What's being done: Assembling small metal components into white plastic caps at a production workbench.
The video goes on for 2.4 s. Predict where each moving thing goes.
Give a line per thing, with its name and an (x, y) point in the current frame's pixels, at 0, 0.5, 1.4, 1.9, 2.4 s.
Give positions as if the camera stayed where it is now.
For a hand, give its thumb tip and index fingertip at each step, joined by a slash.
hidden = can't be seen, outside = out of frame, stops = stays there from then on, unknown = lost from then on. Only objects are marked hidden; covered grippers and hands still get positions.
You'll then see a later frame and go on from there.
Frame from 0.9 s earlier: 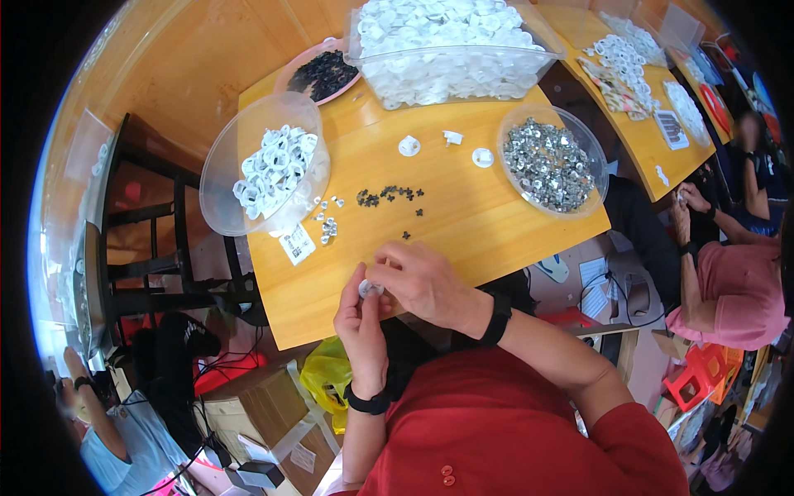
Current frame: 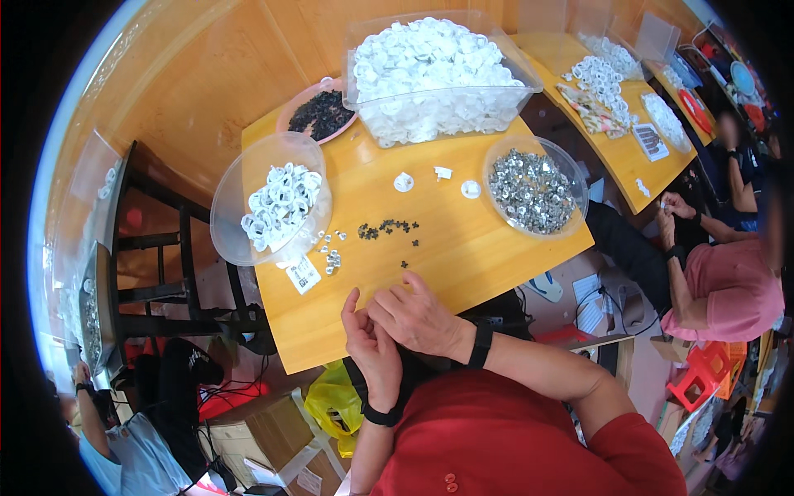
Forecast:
left hand: (377, 316)/(356, 291) (369, 312)/(368, 292) (360, 307)/(363, 288) (354, 308)/(359, 291) (370, 302)/(369, 285)
right hand: (382, 320)/(382, 313) (383, 307)/(378, 302) (379, 297)/(379, 297) (377, 308)/(372, 299) (387, 297)/(384, 290)

